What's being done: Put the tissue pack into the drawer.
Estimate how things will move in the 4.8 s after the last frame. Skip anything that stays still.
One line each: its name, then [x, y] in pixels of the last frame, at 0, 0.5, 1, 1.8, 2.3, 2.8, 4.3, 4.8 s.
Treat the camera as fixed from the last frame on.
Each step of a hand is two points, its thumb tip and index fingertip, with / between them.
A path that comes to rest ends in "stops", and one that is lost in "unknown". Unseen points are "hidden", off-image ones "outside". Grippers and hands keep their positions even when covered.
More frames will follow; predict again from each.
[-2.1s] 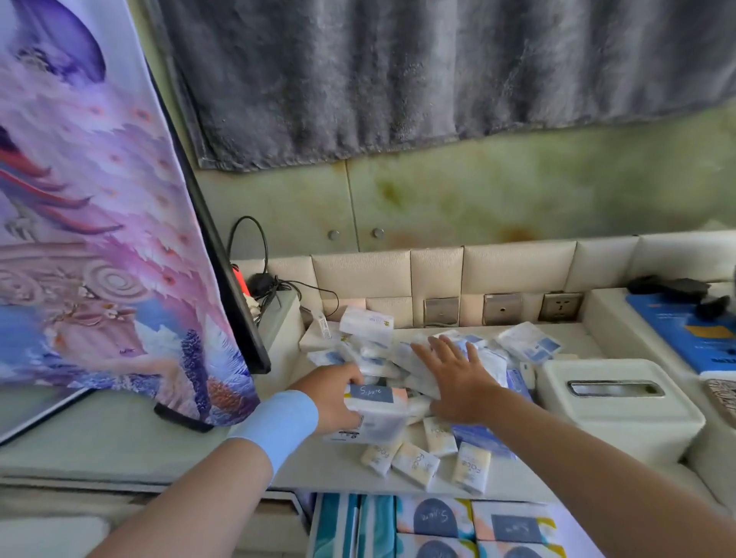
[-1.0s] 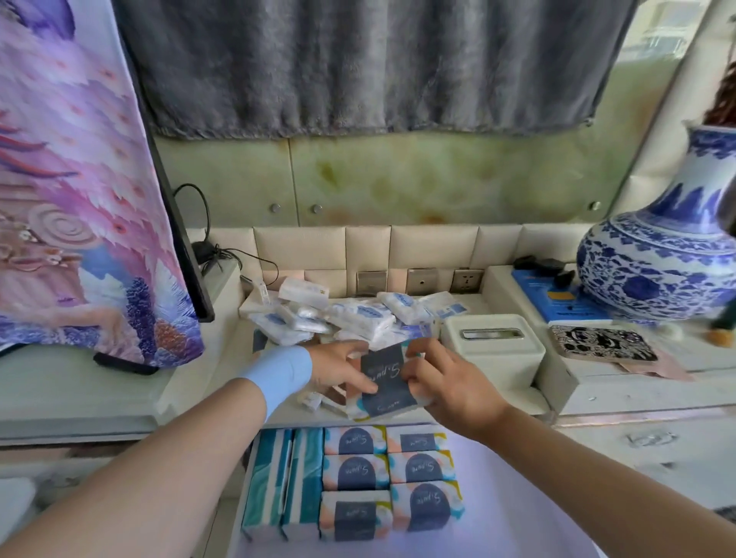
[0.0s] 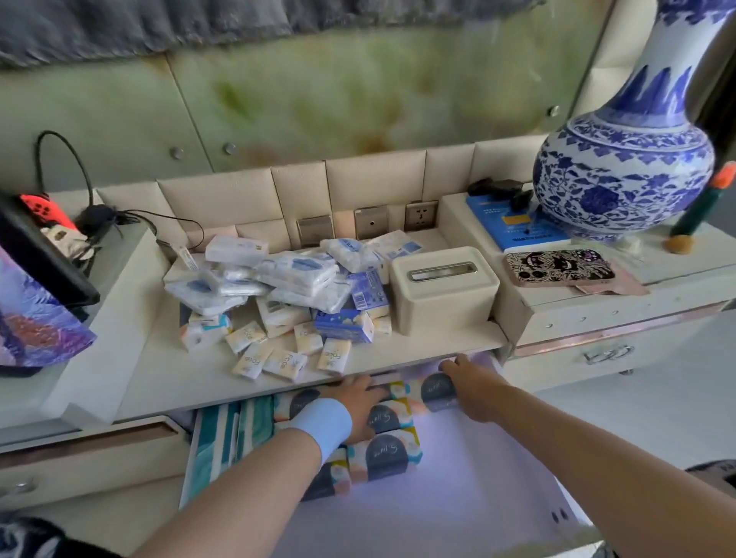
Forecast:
grey-label tissue pack: hidden hidden hidden hidden hidden hidden [297, 353] [379, 442]
grey-label tissue pack: [205, 329] [205, 329] [205, 329] [205, 329] [205, 329] [216, 322] [217, 340] [307, 436]
white and blue wipes packet: [202, 296] [202, 296] [202, 296] [202, 296] [202, 296] [211, 295] [172, 334] [172, 334]
white and blue wipes packet: [313, 296] [313, 296] [313, 296] [295, 287] [315, 279] [332, 287] stops
white and blue wipes packet: [296, 272] [296, 272] [296, 272] [279, 269] [299, 260] [294, 289] stops
left hand: [373, 431]/[388, 391] [369, 431]/[385, 392] [344, 389]/[356, 370] [288, 331]/[285, 296] [276, 302]/[279, 286] [171, 309]/[182, 304] [185, 336]/[195, 341] [290, 484]/[297, 420]
right hand: [460, 402]/[444, 367] [438, 395]/[457, 384] [409, 399]/[417, 404] [309, 300]/[292, 260] [326, 289]/[319, 252] [250, 324]/[257, 297] [307, 350]/[307, 347] [392, 419]/[389, 414]

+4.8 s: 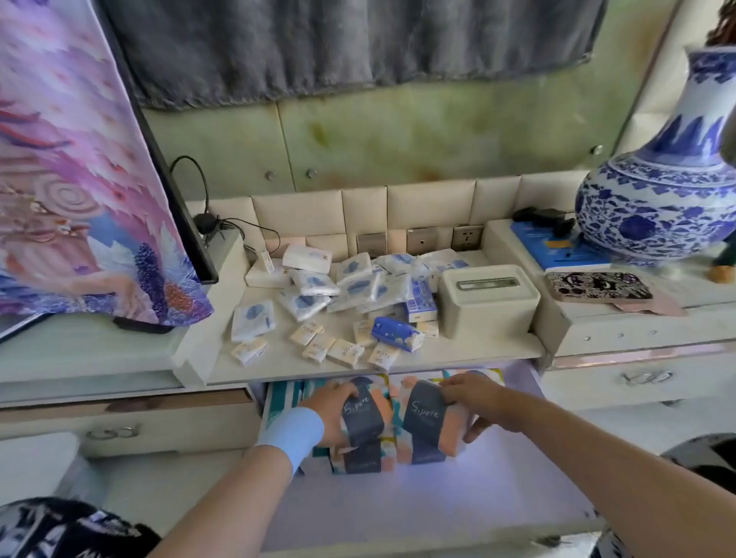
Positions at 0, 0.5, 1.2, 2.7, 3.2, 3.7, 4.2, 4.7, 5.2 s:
grey-label tissue pack: [483, 376] [483, 376] [483, 376] [483, 376] [483, 376] [483, 376] [504, 370] stops
grey-label tissue pack: [429, 419] [475, 410] [501, 417] [483, 399] [483, 399] [483, 399] [515, 394] stops
grey-label tissue pack: [363, 413] [368, 414] [405, 404] [490, 433] [485, 427] [503, 427] [532, 423] stops
grey-label tissue pack: [359, 387] [359, 387] [359, 387] [359, 387] [359, 387] [359, 387] [394, 381] stops
grey-label tissue pack: [419, 385] [419, 385] [419, 385] [419, 385] [419, 385] [419, 385] [449, 377] stops
grey-label tissue pack: [357, 410] [357, 410] [357, 410] [357, 410] [357, 410] [372, 409] [403, 401] [401, 401] [387, 400]
grey-label tissue pack: [426, 410] [426, 410] [426, 410] [426, 410] [426, 410] [409, 410] [443, 402] [440, 401] [447, 398]
grey-label tissue pack: [363, 457] [363, 457] [363, 457] hidden hidden [369, 448] [405, 437] [404, 435] [388, 435]
grey-label tissue pack: [430, 441] [430, 441] [430, 441] [430, 441] [430, 441] [415, 442] [448, 431] [442, 431] [445, 422]
left hand: [352, 445]/[357, 396] [362, 433]/[349, 375] [397, 414]/[395, 378] [408, 452]/[425, 392] [402, 452]/[416, 390] [347, 454]/[360, 383] [386, 441]/[395, 385] [393, 442]/[387, 393] [380, 395]/[372, 379]
right hand: [441, 399]/[437, 398] [478, 412]/[469, 388] [505, 407]/[503, 385] [506, 437]/[514, 418] [496, 440]/[504, 381] [423, 452]/[406, 389] [465, 436]/[447, 387] [458, 438]/[430, 390] [410, 390]/[400, 372]

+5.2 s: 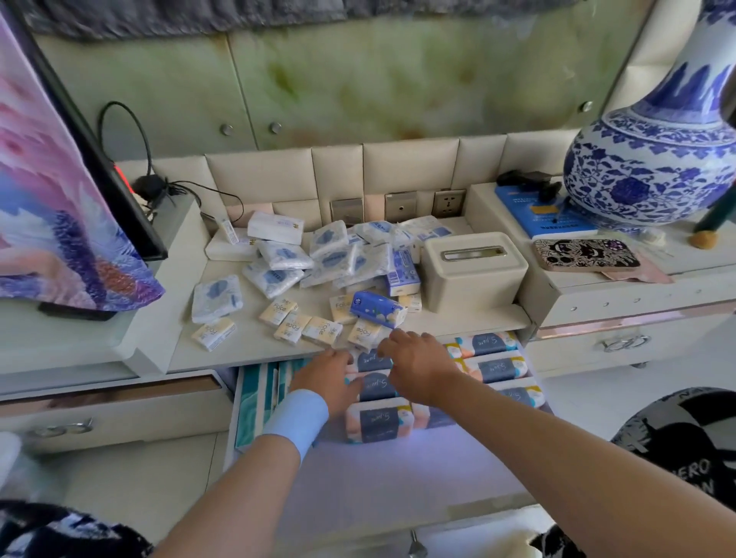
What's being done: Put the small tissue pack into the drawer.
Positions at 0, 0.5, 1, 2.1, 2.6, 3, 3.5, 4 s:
small cream tissue pack: [292, 327] [296, 328] [300, 329] [297, 398] [321, 417] hidden hidden hidden
small cream tissue pack: [322, 330] [314, 337] [326, 374] hidden hidden hidden hidden hidden
left hand: [360, 376]/[352, 359] [291, 353]/[301, 323] [296, 340]/[293, 333] [285, 411]/[295, 390] [303, 440]/[314, 393] [291, 436]/[308, 389] [310, 403]/[310, 381] [366, 344]/[365, 325]
right hand: [393, 370]/[382, 350] [328, 348]/[320, 329] [338, 389]/[317, 358] [327, 391]/[321, 384] [320, 426]/[328, 402] [330, 417]/[329, 398] [318, 405]/[326, 398] [381, 318]/[391, 305]

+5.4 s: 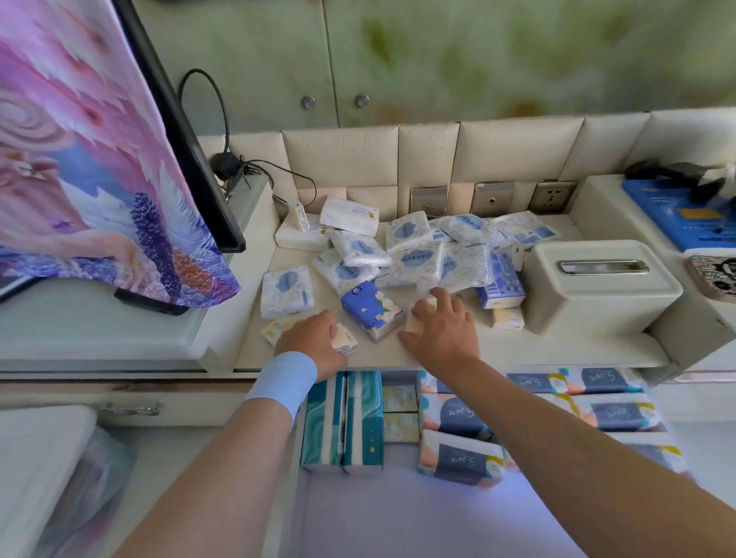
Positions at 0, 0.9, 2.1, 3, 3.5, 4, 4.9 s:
grey-label tissue pack: [455, 413] [455, 413] [441, 419] [475, 425] stops
small cream tissue pack: [419, 318] [399, 467] hidden hidden hidden hidden hidden
small cream tissue pack: [342, 339] [361, 427] [411, 432] [406, 416] [404, 408] stops
small cream tissue pack: [277, 331] [277, 331] [277, 331] [277, 331] [283, 323] [308, 325] [446, 324]
small cream tissue pack: [507, 319] [507, 319] [507, 319] [507, 319] [510, 317] [501, 322] [468, 341]
left hand: [336, 355]/[328, 339] [339, 439]/[348, 423] [393, 435]/[401, 422] [432, 384]/[420, 379] [313, 343]/[306, 318] [315, 346]/[306, 323] [444, 340]/[446, 303]
right hand: [404, 331]/[417, 311] [411, 476]/[406, 449] [446, 472]/[430, 389] [468, 386]/[460, 371] [488, 332]/[499, 311] [485, 337]/[497, 320] [488, 351]/[462, 328]

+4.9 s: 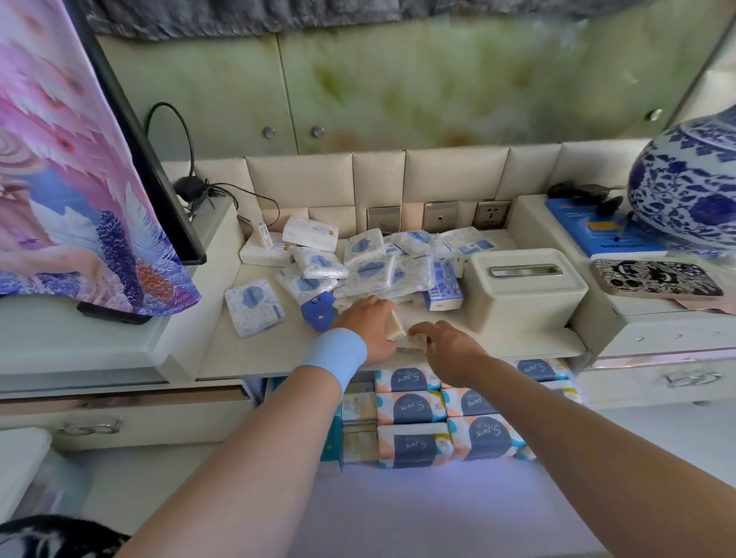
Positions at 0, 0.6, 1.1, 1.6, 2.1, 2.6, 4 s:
small cream tissue pack: [393, 324] [389, 352] [314, 401] [323, 416] [345, 414] [358, 442] [359, 441]
small cream tissue pack: [416, 342] [406, 356] [359, 439] hidden hidden hidden hidden
left hand: [391, 338]/[393, 307] [390, 363]/[390, 341] [324, 412]/[316, 384] [319, 435]/[322, 401] [347, 435]/[343, 402] [347, 452]/[351, 400] [377, 353]/[383, 340]
right hand: [432, 348]/[410, 330] [393, 372]/[400, 346] [364, 448]/[358, 421] [360, 441]/[362, 416] [358, 417]/[347, 396] [357, 453]/[363, 426] [418, 354]/[408, 340]

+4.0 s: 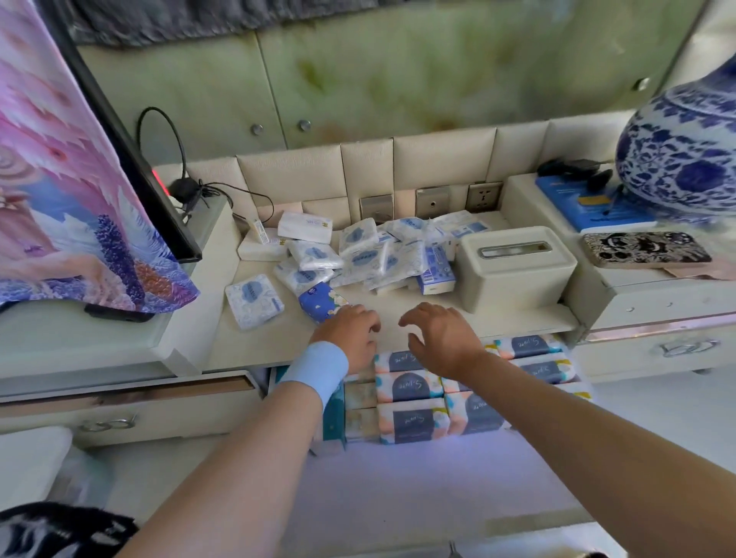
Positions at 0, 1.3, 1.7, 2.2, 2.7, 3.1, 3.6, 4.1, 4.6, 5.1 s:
blue patterned tissue pack: [321, 301] [355, 283] [367, 317] [359, 356] [417, 382] [503, 435] [536, 472] [566, 480] [585, 468] [593, 483]
blue patterned tissue pack: [435, 270] hidden [432, 275] [431, 281] [467, 335] [570, 429] [586, 456] [574, 433] [581, 429] [585, 437]
left hand: [371, 337]/[377, 325] [361, 276]/[342, 259] [372, 316]/[357, 297] [360, 353]/[349, 328] [416, 377]/[408, 353] [497, 420]/[488, 387] [518, 460]/[516, 433] [556, 486]/[554, 446] [570, 471]/[570, 442] [563, 481]/[593, 459]
right hand: [411, 336]/[402, 323] [417, 265]/[425, 240] [414, 300]/[429, 277] [414, 302]/[446, 283] [476, 353]/[485, 337] [569, 396]/[587, 417] [559, 424]/[582, 417] [592, 440]/[579, 402] [605, 451]/[589, 417] [580, 452]/[577, 412]

